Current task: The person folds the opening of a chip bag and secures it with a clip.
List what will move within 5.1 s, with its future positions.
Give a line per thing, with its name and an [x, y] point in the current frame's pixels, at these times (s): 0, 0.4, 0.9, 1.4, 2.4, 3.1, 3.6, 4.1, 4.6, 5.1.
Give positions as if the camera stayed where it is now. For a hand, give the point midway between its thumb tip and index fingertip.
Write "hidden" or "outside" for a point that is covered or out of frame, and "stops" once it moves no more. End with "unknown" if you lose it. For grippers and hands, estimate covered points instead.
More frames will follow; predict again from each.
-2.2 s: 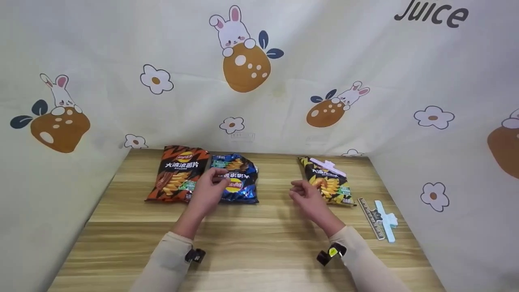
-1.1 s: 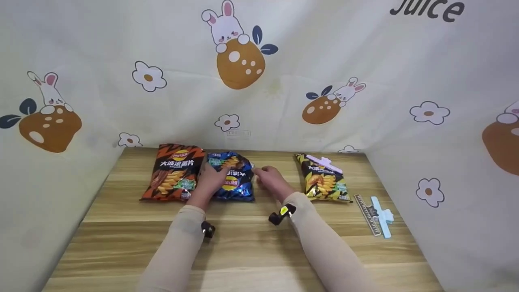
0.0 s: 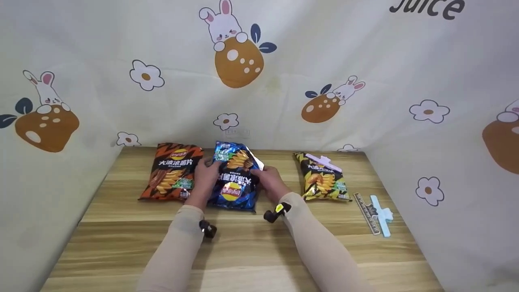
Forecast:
blue chip bag: [235, 176] [237, 180] [245, 186] [258, 190] [270, 204] [267, 210] stops
left hand: [211, 162] [220, 166] [234, 172] [249, 179] [262, 190] [257, 194] [256, 192] [256, 187] [257, 172] [271, 179]
right hand: [248, 173] [249, 173] [259, 177] [274, 182] [287, 194] [283, 199] stops

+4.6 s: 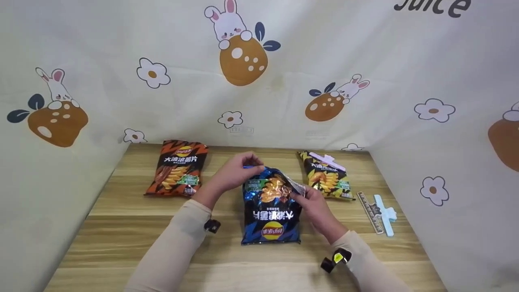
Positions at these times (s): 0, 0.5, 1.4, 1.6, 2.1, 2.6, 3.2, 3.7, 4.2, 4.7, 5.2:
left hand: [260, 170] [274, 176] [274, 180] [274, 180] [274, 178] [277, 181] [276, 183] [276, 183] [274, 182] stops
right hand: [287, 196] [286, 196] [296, 196] [296, 197] [295, 198] [290, 201] [288, 195] [287, 197] [290, 199] [297, 199] [349, 190]

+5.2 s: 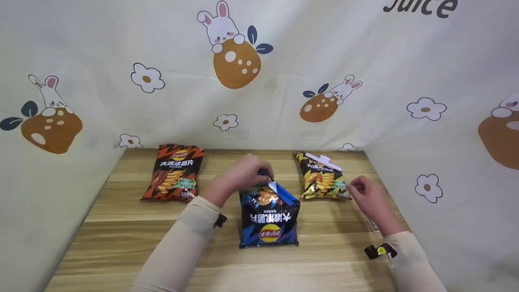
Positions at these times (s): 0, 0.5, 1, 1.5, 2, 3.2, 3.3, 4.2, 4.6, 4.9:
translucent gray clip with star handle: [372, 225] [372, 225] [361, 207] [362, 213] [366, 196] [316, 192] [312, 194] [292, 199] stops
right hand: [345, 190] [367, 212] [366, 214] [362, 210] [369, 192] [318, 189] [314, 191] [295, 195] stops

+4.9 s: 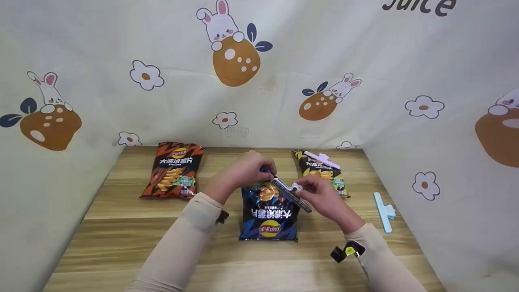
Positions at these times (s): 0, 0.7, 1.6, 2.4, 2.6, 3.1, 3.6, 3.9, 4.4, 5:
blue chip bag: [269, 204] [270, 204] [270, 205] [272, 204] [272, 204] [272, 203] [273, 204] [274, 202] [272, 194] [270, 173]
translucent gray clip with star handle: [292, 194] [292, 194] [288, 188] [285, 187] [286, 187] [287, 185] [286, 184] [288, 183] [288, 175] [280, 154]
left hand: [271, 179] [264, 173] [264, 173] [265, 170] [257, 167] [258, 208] [258, 214] [259, 215] [256, 206] [249, 185]
right hand: [292, 192] [293, 192] [289, 186] [286, 184] [287, 184] [288, 183] [288, 180] [289, 179] [288, 170] [280, 150]

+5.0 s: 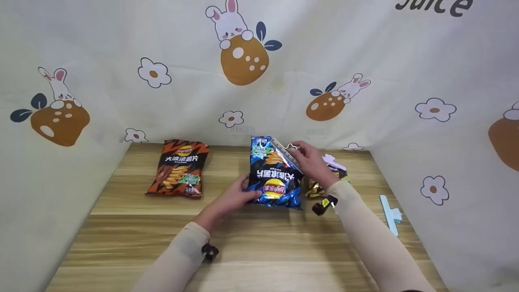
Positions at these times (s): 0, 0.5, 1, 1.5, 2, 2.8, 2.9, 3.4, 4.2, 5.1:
blue chip bag: [276, 173] [274, 163] [275, 158] [271, 169] stops
translucent gray clip with star handle: [286, 154] [284, 147] [283, 142] [279, 155] [278, 157] stops
left hand: [254, 184] [251, 176] [253, 174] [256, 183] [256, 188] [254, 187] [253, 185] [253, 182] [249, 202] [217, 178]
right hand: [286, 150] [285, 144] [287, 142] [283, 159] [285, 163] [286, 164] [285, 161] [288, 172] [298, 201] [299, 202]

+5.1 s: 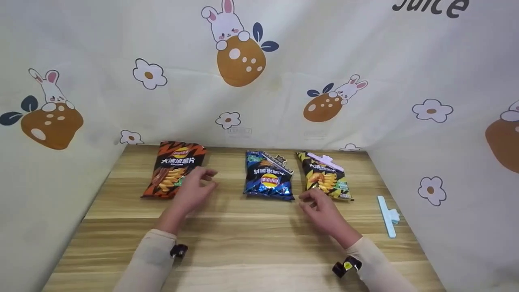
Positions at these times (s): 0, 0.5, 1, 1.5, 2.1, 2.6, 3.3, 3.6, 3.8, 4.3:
red-orange chip bag: [174, 170] [174, 170] [177, 171] [177, 171] [180, 171] [181, 172] [194, 179] [208, 178] [217, 180] [246, 183]
left hand: [214, 180] [162, 154] [153, 157] [158, 164] [158, 164] [163, 164] [183, 167] [198, 169] [208, 169] [234, 171]

